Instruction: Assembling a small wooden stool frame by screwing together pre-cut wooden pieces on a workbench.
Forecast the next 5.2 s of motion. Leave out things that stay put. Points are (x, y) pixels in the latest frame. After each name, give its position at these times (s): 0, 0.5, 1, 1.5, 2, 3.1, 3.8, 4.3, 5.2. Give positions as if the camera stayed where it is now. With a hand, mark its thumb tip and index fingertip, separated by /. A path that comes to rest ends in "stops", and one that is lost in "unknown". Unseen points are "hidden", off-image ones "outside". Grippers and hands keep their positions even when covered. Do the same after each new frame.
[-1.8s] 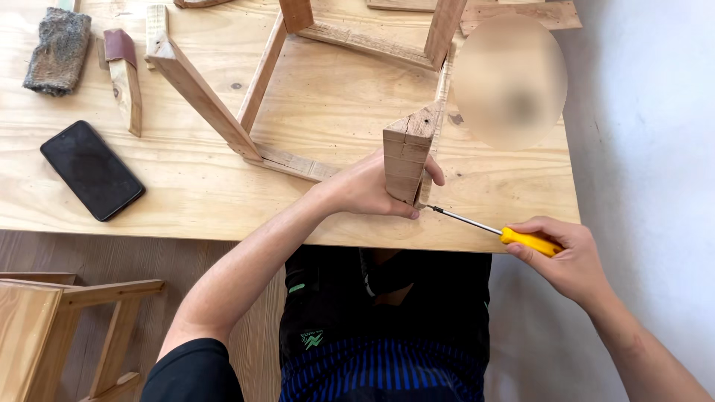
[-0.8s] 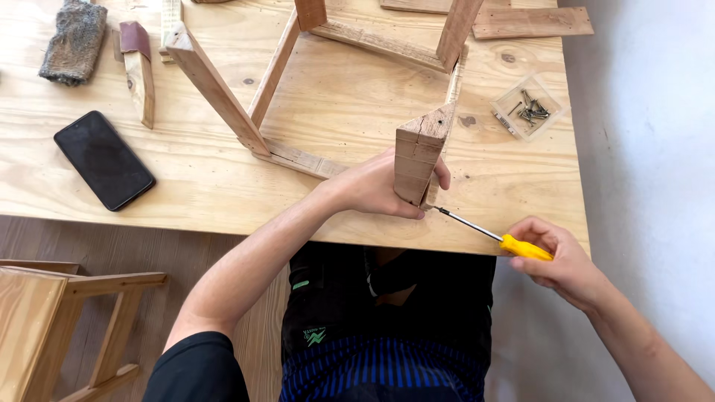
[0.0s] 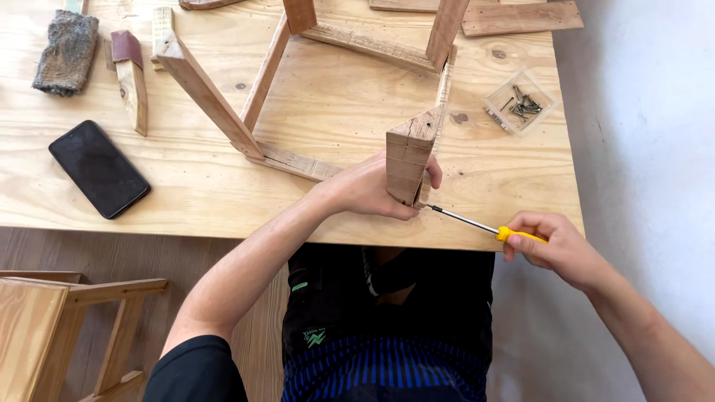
yellow-handled screwdriver: (496, 231) (497, 227) (496, 233) (494, 228) (493, 230) (490, 230) (481, 230) stops
wooden stool frame: (344, 106) (346, 105) (345, 107) (344, 101) (340, 102) (335, 96) (335, 97) (335, 94) (330, 94)
left hand: (412, 209)/(431, 187) (418, 209)/(435, 185) (418, 214)/(432, 187) (416, 217)/(435, 184) (413, 219)/(432, 188) (406, 216)/(422, 184) (397, 215)/(413, 191) (401, 221)/(420, 189) (401, 212)/(416, 187)
right hand: (507, 239)/(504, 240) (511, 229)/(513, 244) (507, 242)/(510, 251) (507, 237)/(504, 229) (504, 247)/(511, 227) (507, 241)/(510, 222) (489, 239)/(494, 242) (493, 242)/(494, 231) (490, 248)/(498, 231)

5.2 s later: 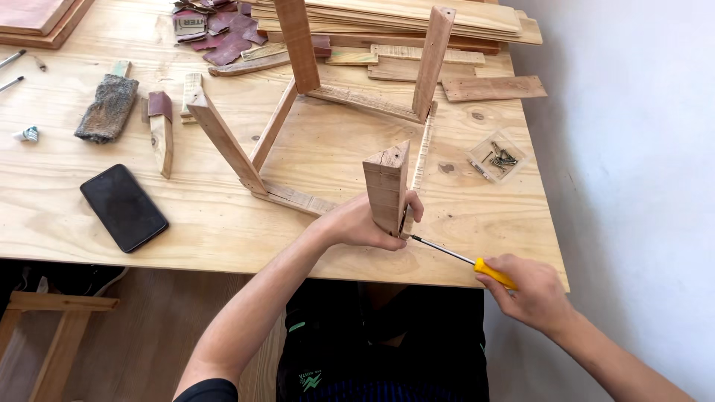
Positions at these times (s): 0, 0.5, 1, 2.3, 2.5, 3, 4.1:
yellow-handled screwdriver: (471, 262) (465, 268) (459, 264) (462, 266) (459, 277) (462, 280) (463, 269)
left hand: (400, 245)/(412, 223) (395, 248)/(408, 225) (393, 248)/(406, 224) (391, 249)/(406, 229) (392, 253)/(407, 233) (392, 258)/(409, 238) (397, 257)/(413, 233)
right hand: (481, 282)/(487, 266) (477, 277)/(479, 269) (474, 269)/(475, 275) (472, 278)/(489, 282) (466, 281)/(481, 305) (470, 273)/(472, 304) (471, 271)/(476, 278)

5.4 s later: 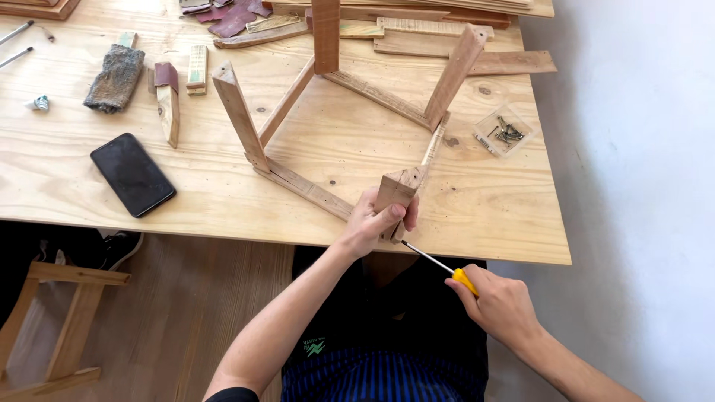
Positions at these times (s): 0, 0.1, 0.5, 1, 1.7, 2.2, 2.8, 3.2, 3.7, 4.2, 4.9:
wooden stool frame: (349, 138) (353, 140) (359, 151) (355, 154) (357, 155) (353, 165) (358, 165) (362, 162) (359, 162) (359, 160) (355, 155)
left hand: (402, 207)/(414, 216) (406, 210)/(415, 222) (411, 215)/(420, 234) (410, 210)/(418, 225) (412, 211)/(417, 228) (407, 211)/(415, 233) (411, 226)/(420, 249) (412, 222)/(420, 245) (410, 227)/(417, 247) stops
right hand: (451, 281)/(475, 287) (451, 283)/(475, 289) (457, 282)/(469, 286) (456, 280)/(468, 289) (454, 274)/(469, 290) (451, 276)/(468, 293) (449, 283)/(471, 301) (451, 280)/(468, 305) (451, 284)/(467, 293) (451, 290)/(471, 299) (449, 281)/(465, 311)

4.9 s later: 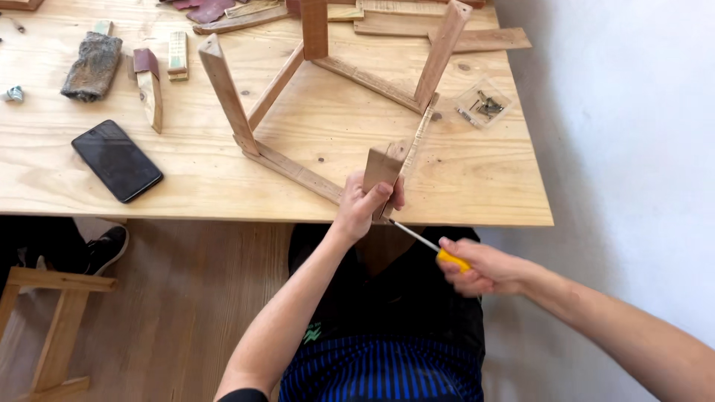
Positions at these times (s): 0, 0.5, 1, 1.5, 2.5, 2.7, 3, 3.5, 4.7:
yellow-handled screwdriver: (435, 248) (437, 244) (440, 242) (442, 239) (439, 238) (443, 241) (442, 237) (443, 239) (457, 219)
wooden stool frame: (338, 119) (341, 124) (347, 124) (344, 126) (343, 129) (345, 130) (348, 123) (347, 125) (316, 99)
left hand: (397, 187)/(404, 209) (400, 187)/(406, 210) (404, 182)/(413, 203) (402, 183)/(410, 205) (403, 184)/(409, 207) (403, 183)/(411, 206) (405, 183)/(413, 203) (405, 184)/(414, 202) (427, 97)/(413, 68)
right hand: (438, 247)/(454, 274) (444, 248)/(461, 262) (449, 244)/(463, 255) (446, 252)/(461, 256) (446, 237)/(467, 263) (447, 247)/(466, 257) (448, 240)/(469, 257) (445, 247)/(464, 251) (462, 234)/(456, 229)

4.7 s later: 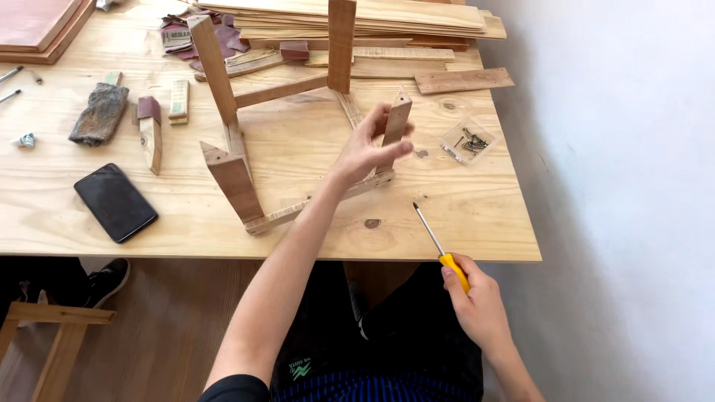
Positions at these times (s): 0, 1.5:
yellow-handled screwdriver: (442, 252) (434, 265)
wooden stool frame: (302, 140) (319, 162)
left hand: (406, 138)/(394, 111) (446, 167)/(432, 179)
right hand: (447, 268)/(442, 261) (438, 269)/(434, 276)

